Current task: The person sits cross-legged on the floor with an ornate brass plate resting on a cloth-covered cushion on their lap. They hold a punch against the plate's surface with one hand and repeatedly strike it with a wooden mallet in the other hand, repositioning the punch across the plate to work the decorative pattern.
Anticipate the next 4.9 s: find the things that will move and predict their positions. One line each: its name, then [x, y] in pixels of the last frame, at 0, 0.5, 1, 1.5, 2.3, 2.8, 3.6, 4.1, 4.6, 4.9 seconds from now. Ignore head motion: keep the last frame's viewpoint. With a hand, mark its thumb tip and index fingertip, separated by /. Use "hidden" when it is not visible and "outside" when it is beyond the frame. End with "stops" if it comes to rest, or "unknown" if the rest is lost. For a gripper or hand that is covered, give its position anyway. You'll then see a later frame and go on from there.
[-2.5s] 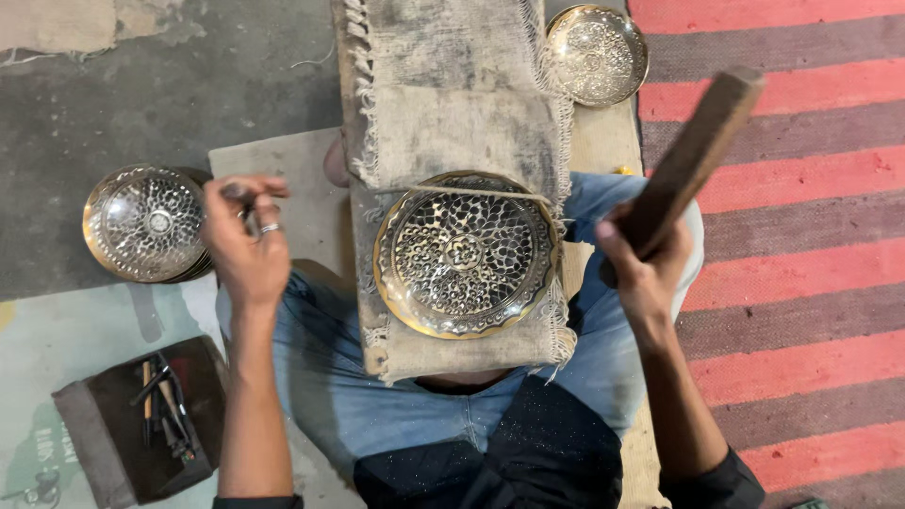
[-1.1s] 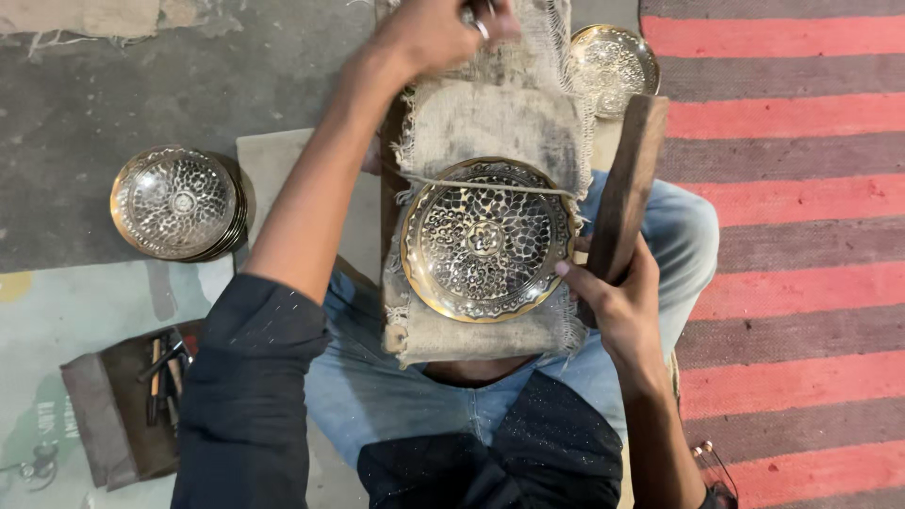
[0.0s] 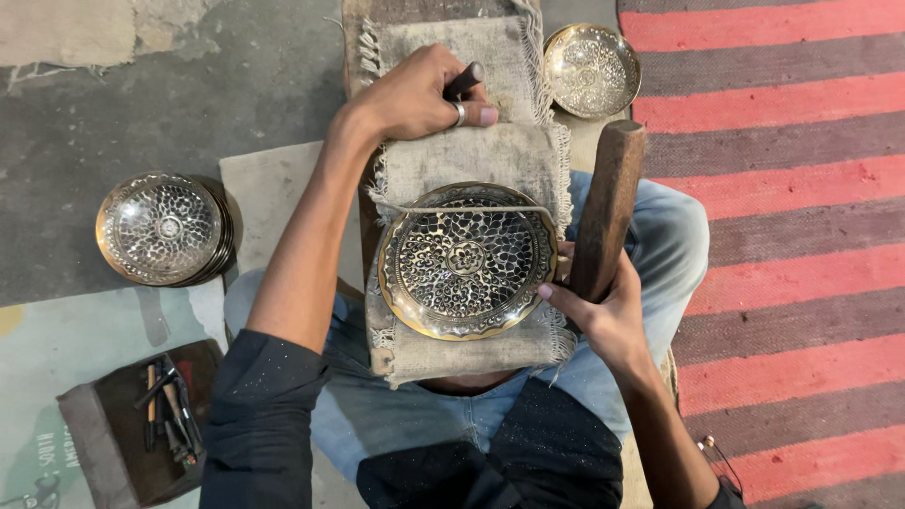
wooden mallet stick: [605, 215] [660, 151] [627, 142] [652, 205] [647, 167] [672, 170] [768, 264] [617, 171] [563, 188] [587, 213]
metal punch: [461, 82] [339, 219] [342, 268] [327, 304] [349, 279] [355, 285] [430, 301] [472, 294] [470, 292] [473, 308]
thin beige cord: [470, 209] [470, 209] [472, 221] [472, 223] [465, 241] [479, 239] [457, 218] stops
left hand: [530, 121]/[479, 124] [388, 194]/[388, 174] [387, 233]/[383, 218] [367, 281]/[360, 255] [391, 262]/[383, 234] [396, 262]/[387, 233] [461, 310]/[447, 296] [484, 298]/[479, 284] [481, 308]/[481, 287] [482, 308]/[480, 285]
right hand: [541, 291]/[567, 245] [575, 238]/[598, 205] [557, 230]/[580, 203] [574, 272]/[587, 255] [560, 245]/[590, 215] [579, 246]/[605, 220] [676, 261]/[697, 257] [648, 193]/[634, 138] [612, 190]/[559, 140] [636, 202]/[574, 171]

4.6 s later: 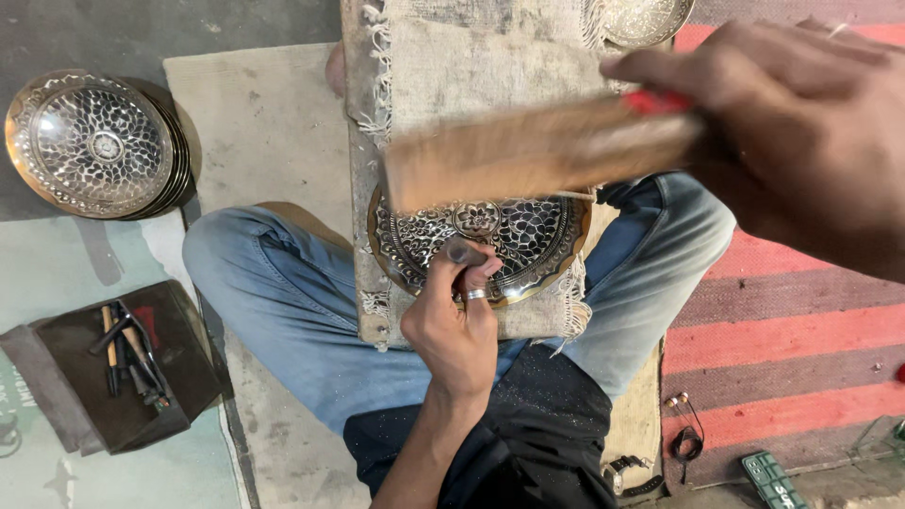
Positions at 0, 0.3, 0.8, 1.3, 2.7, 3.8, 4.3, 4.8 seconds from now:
wooden mallet stick: [608, 141] [627, 177] [630, 149] [603, 148] [590, 161] [703, 123] [677, 138] [641, 176]
metal punch: [462, 254] [464, 274] [465, 260] [462, 258] [459, 257] [489, 244] stops
left hand: [472, 274]/[476, 251] [474, 275]/[476, 249] [474, 263]/[474, 248] [470, 267]/[469, 243] [458, 281]/[464, 246] [472, 270]/[490, 224] stops
right hand: [670, 151]/[620, 72] [690, 169]/[623, 118] [672, 124]/[639, 82] [661, 131]/[630, 90] [636, 167]/[621, 118] [700, 156]/[730, 78] [690, 164]/[680, 114] [701, 165]/[672, 128]

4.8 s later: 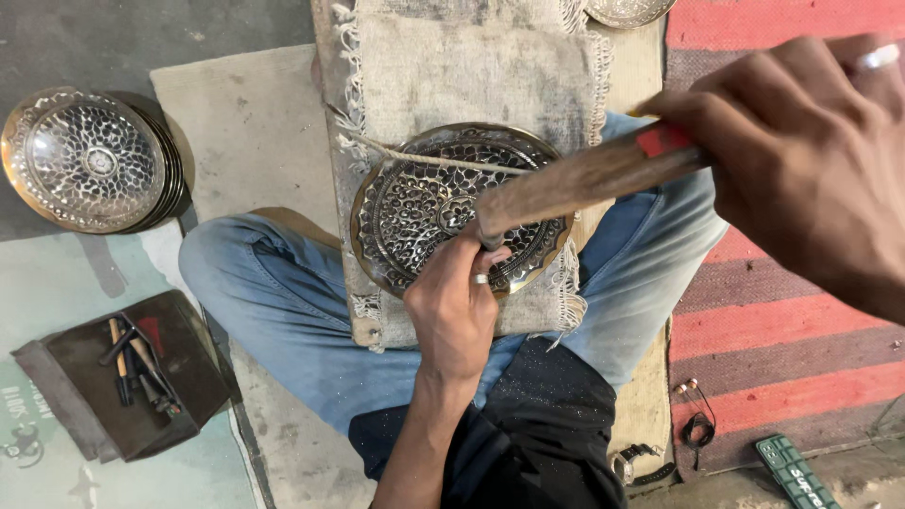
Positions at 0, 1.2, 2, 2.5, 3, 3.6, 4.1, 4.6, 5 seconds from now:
wooden mallet stick: [643, 158] [654, 146] [619, 176] [708, 111] [689, 124] [703, 118] [781, 118] [648, 94] [559, 156]
metal punch: [488, 240] [491, 240] [492, 242] [408, 286] [340, 131] [306, 183] [266, 301] [434, 262] [434, 262]
thin beige cord: [468, 165] [468, 165] [468, 165] [468, 165] [484, 158] [461, 185] [456, 174] stops
left hand: [475, 260]/[487, 221] [471, 265]/[492, 228] [468, 268]/[486, 224] [434, 282]/[439, 260] [344, 171]/[374, 120] [345, 196]/[317, 172] [339, 274]/[307, 262] [450, 280]/[443, 254] [447, 279]/[442, 258]
right hand: [708, 143]/[674, 106] [669, 160]/[649, 123] [679, 174]/[664, 133] [648, 190]/[669, 139] [588, 194]/[602, 179] [579, 181]/[613, 166] [675, 156]/[701, 147] [664, 149]/[656, 71] [606, 171]/[546, 86]

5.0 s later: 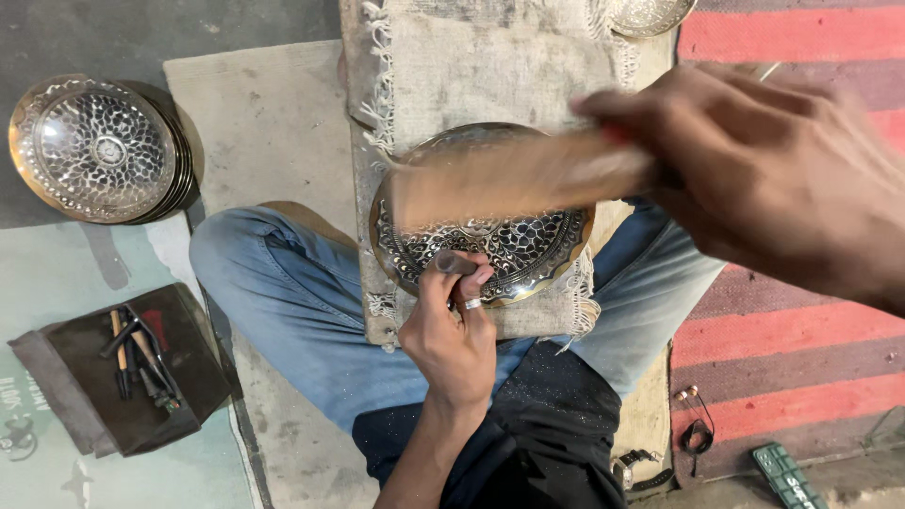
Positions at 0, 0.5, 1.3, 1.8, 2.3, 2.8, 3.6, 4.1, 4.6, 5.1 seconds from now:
wooden mallet stick: [594, 163] [608, 182] [587, 185] [583, 177] [575, 178] [594, 173] [713, 148] [648, 202] [637, 206] [687, 170]
metal punch: [454, 264] [457, 273] [461, 271] [458, 266] [459, 265] [456, 271] [515, 247] [508, 250] [508, 253] [521, 247]
left hand: [466, 281]/[462, 260] [469, 273]/[465, 259] [466, 282]/[468, 256] [468, 291]/[465, 253] [469, 288]/[466, 257] [474, 281]/[471, 256] [493, 263]/[518, 230] [493, 266]/[517, 230] [490, 271]/[512, 231] [487, 273]/[517, 230]
right hand: [639, 180]/[587, 93] [642, 174]/[596, 123] [635, 164]/[600, 110] [627, 184]/[600, 128] [628, 186]/[601, 137] [647, 189]/[640, 132] [706, 180]/[710, 110] [682, 196]/[683, 152] [680, 213]/[687, 162] [671, 209]/[688, 164]

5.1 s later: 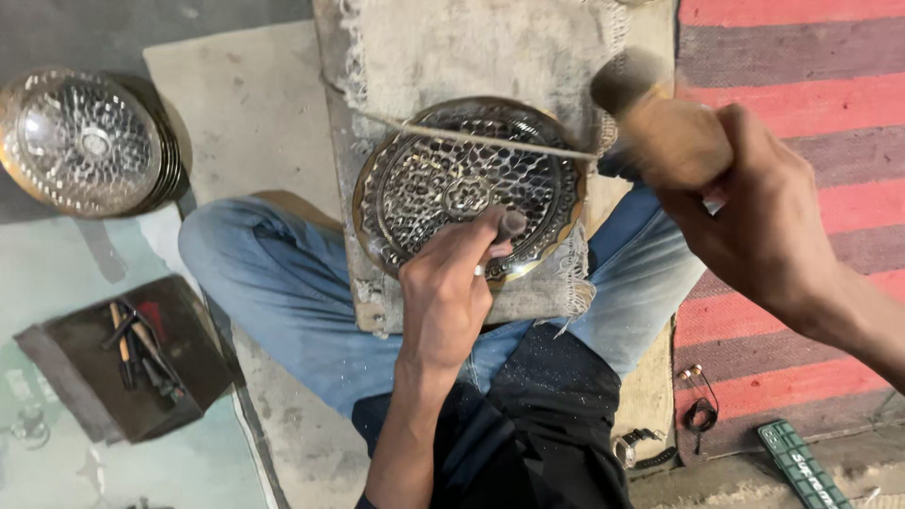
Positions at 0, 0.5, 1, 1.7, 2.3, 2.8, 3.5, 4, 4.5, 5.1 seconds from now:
wooden mallet stick: [679, 139] [643, 180] [640, 168] [728, 138] [674, 194] [786, 156] [651, 207] [673, 194] [709, 175] [819, 81]
metal punch: [508, 226] [502, 232] [494, 231] [543, 246] [538, 233] [543, 229] [536, 226] [545, 233] [545, 235] [478, 216]
left hand: [474, 254]/[502, 208] [482, 238]/[501, 212] [472, 251]/[493, 212] [500, 238]/[539, 224] [498, 240]/[532, 214] [502, 236]/[534, 215] [498, 235]/[532, 213] [492, 234]/[532, 216] [500, 236]/[536, 217] [493, 233]/[492, 208]
right hand: [664, 181]/[679, 132] [669, 179]/[682, 138] [688, 162]/[682, 111] [677, 214]/[721, 164] [687, 220]/[700, 177] [694, 185]/[742, 129] [663, 206]/[673, 187] [665, 211]/[669, 179] [657, 212]/[670, 182] [711, 187]/[750, 114]

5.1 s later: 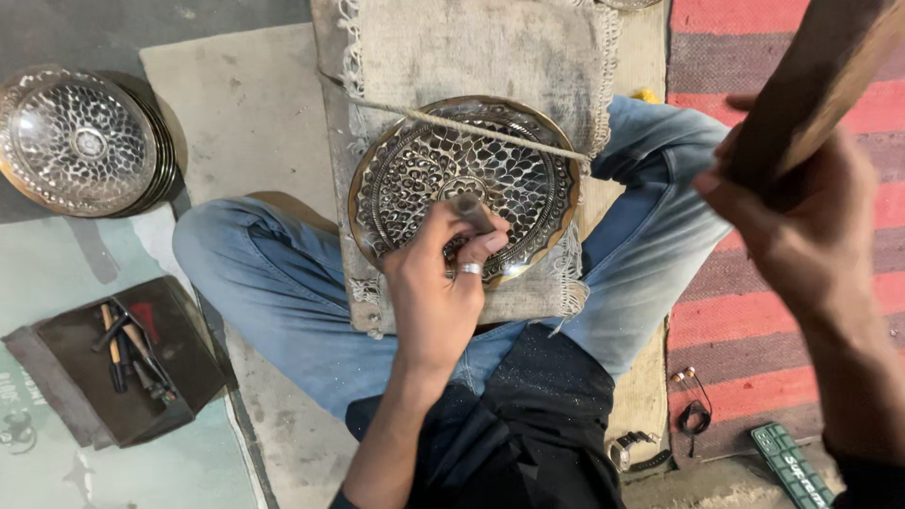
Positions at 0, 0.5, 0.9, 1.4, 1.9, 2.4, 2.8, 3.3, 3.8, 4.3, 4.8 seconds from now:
wooden mallet stick: [806, 85] [680, 132] [656, 147] [624, 165] [666, 135] [656, 158] [695, 108] [637, 168] [697, 86] [614, 144] [612, 138]
metal punch: [474, 215] [487, 226] [489, 227] [491, 230] [493, 226] [494, 226] [484, 227] [482, 232] [469, 235] stops
left hand: [489, 232]/[487, 207] [477, 244]/[489, 210] [475, 256]/[487, 208] [474, 252]/[487, 210] [474, 258]/[487, 210] [476, 249]/[492, 213] [474, 242]/[485, 210] [481, 236]/[489, 214] [477, 237]/[479, 221] [478, 240]/[480, 222] [478, 245]/[482, 222]
right hand: [702, 188]/[740, 117] [718, 134]/[702, 65] [685, 152]/[651, 93] [687, 152]/[638, 110] [657, 169]/[667, 104] [676, 165]/[658, 137] [687, 158]/[728, 93] [692, 151]/[673, 111] [711, 115]/[735, 29] [685, 107]/[624, 65] [664, 130]/[610, 87]

